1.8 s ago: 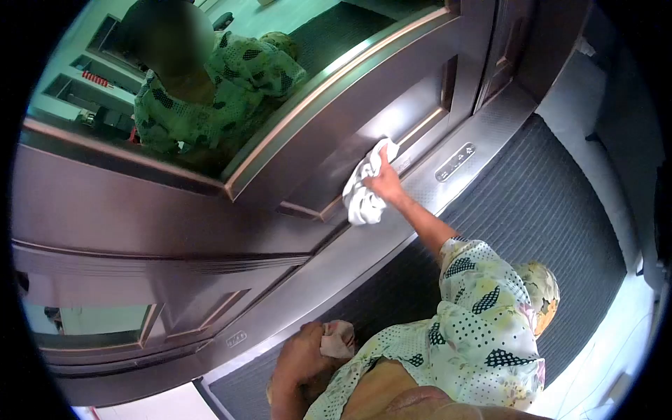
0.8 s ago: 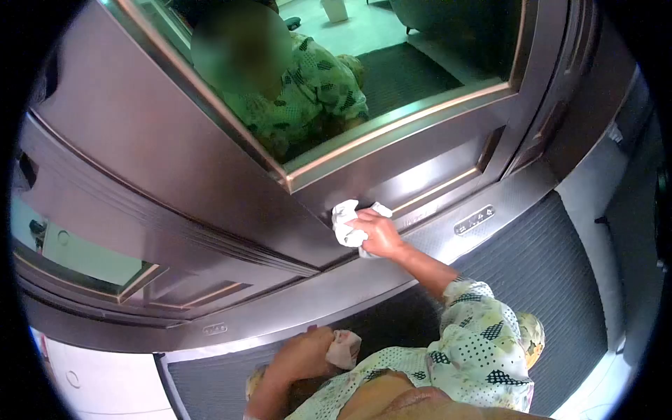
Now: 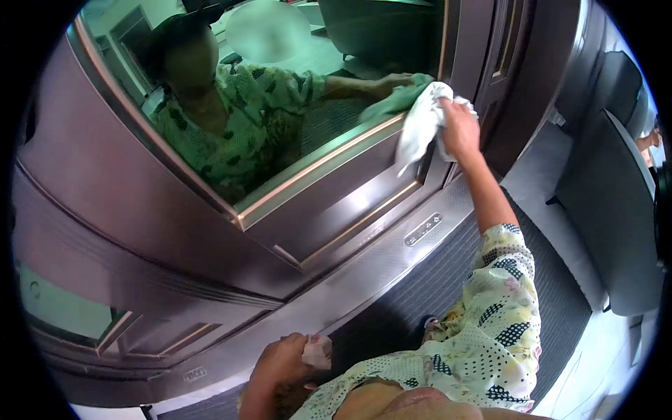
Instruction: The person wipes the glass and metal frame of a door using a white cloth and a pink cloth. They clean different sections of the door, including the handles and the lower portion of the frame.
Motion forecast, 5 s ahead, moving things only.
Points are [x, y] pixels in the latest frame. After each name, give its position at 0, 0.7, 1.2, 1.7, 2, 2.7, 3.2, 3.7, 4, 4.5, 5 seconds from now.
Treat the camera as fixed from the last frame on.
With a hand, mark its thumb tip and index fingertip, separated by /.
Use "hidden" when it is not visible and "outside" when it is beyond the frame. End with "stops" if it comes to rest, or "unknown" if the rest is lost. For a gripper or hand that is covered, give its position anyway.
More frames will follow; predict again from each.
white cloth: [425, 123] [428, 129] [292, 209] [315, 240] [307, 5] outside [422, 90] [414, 178] [410, 204] [378, 257] [366, 252]
pink cloth: [317, 352] [327, 349] [334, 358] [323, 369] [316, 369] [305, 355] [325, 347] [328, 346] [329, 347] [333, 363] [325, 346]
left hand: [314, 364]/[307, 345] [319, 362]/[316, 345] [326, 369]/[323, 353] [320, 382]/[312, 366] [316, 383]/[306, 362] [305, 364]/[296, 351] [315, 359]/[313, 341] [319, 359]/[317, 339] [319, 358]/[316, 342] [328, 374]/[319, 357] [314, 360]/[312, 340]
right hand: [448, 124]/[437, 106] [433, 119]/[433, 92] [324, 212]/[298, 176] [337, 238]/[321, 222] [350, 5]/outside outside [412, 95]/[427, 78] [415, 181]/[414, 159] [411, 192]/[423, 181] [375, 243]/[381, 234] [372, 233]/[372, 238]

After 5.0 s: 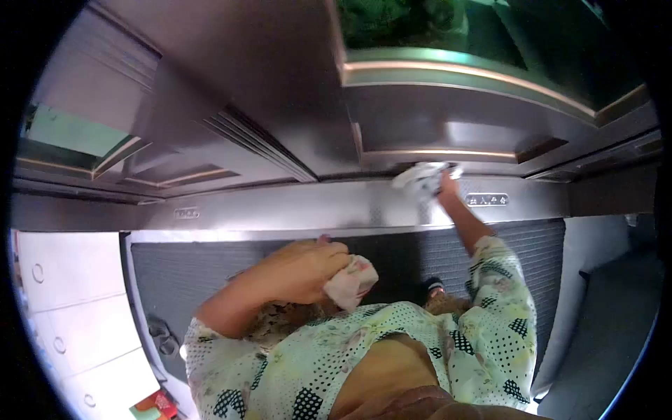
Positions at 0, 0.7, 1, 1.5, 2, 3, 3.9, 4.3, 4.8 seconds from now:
white cloth: [425, 178] [449, 161] [630, 165] hidden [513, 167] [476, 182] hidden [612, 160] [548, 175]
pink cloth: [351, 281] [330, 259] [375, 262] [431, 253] [459, 245] [510, 240] [493, 235] [491, 238] [479, 239]
left hand: [329, 291]/[340, 267] [301, 275]/[328, 252] [353, 274]/[374, 255] [426, 267]/[427, 242] [458, 262]/[453, 233] [503, 245]/[509, 239] [486, 245]/[487, 232] [485, 246]/[487, 231] [473, 251]/[474, 225]
right hand: [444, 166]/[439, 169] [468, 144]/[461, 142] unknown

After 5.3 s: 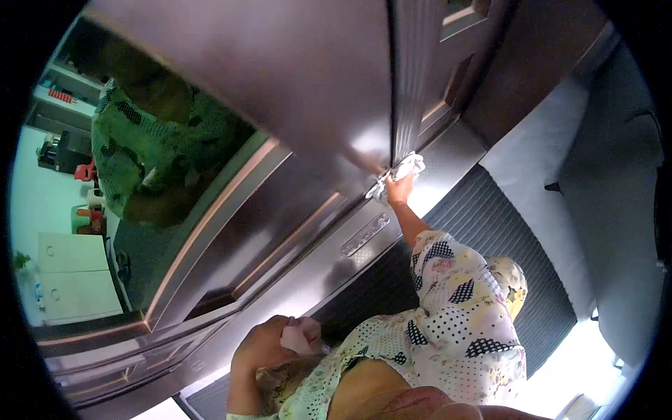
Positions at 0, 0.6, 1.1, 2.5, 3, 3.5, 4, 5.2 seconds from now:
white cloth: [399, 172] [405, 140] hidden [508, 89] outside hidden outside [446, 116]
pink cloth: [301, 336] [325, 314] [314, 292] [329, 285] [321, 299] [319, 284] [320, 283] [318, 305]
left hand: [301, 357]/[293, 324] [330, 336]/[324, 308] [310, 311]/[313, 291] [320, 304]/[328, 281] [311, 319]/[320, 295] [313, 305]/[318, 282] [315, 299]/[317, 277] [322, 324]/[321, 303]
right hand: [387, 175]/[415, 163] [409, 129]/[424, 116] unknown

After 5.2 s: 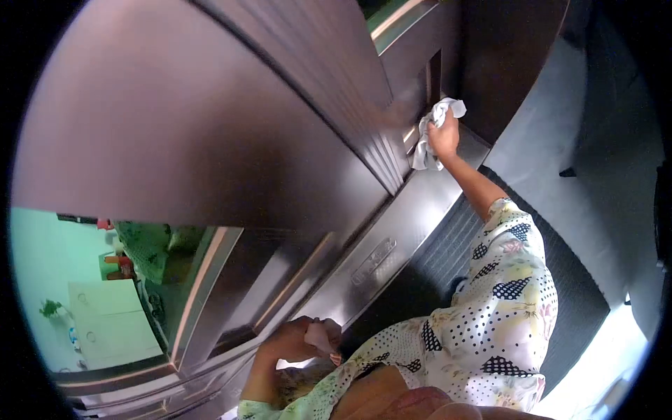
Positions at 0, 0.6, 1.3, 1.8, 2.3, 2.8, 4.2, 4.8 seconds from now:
white cloth: [434, 131] [410, 174] [417, 7] outside [469, 144] [494, 30] [397, 182] [310, 218]
pink cloth: [322, 336] [332, 340] [324, 298] [328, 290] [332, 301] [339, 287] [352, 288] [353, 287]
left hand: [326, 353]/[325, 334] [330, 357]/[327, 336] [327, 315]/[327, 302] [329, 303]/[327, 293] [335, 319]/[333, 304] [339, 303]/[338, 289] [347, 294]/[346, 292] [345, 300]/[349, 284]
right hand: [429, 124]/[448, 105] [403, 162]/[425, 149] [425, 25]/outside [441, 15]/[426, 2] [476, 134]/[472, 126] outside [393, 182]/[379, 172] [342, 215]/[312, 212]

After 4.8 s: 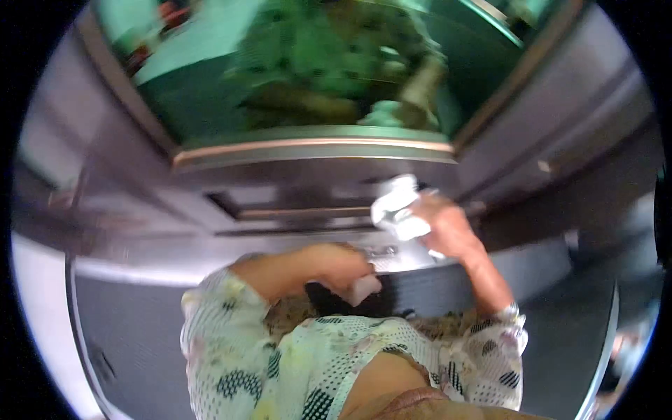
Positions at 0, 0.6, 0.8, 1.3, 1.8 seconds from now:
white cloth: [399, 210] [428, 295] [445, 296] [400, 301] outside
pink cloth: [363, 289] [308, 301] [326, 316] [381, 365] [508, 382]
left hand: [346, 293]/[360, 283] [307, 311]/[311, 297] [327, 321]/[328, 308] [383, 376]/[380, 369] [505, 402]/[502, 398]
right hand: [423, 234]/[411, 209] [439, 321]/[431, 297] [448, 325]/[442, 300] [397, 324]/[403, 291] outside/[473, 413]

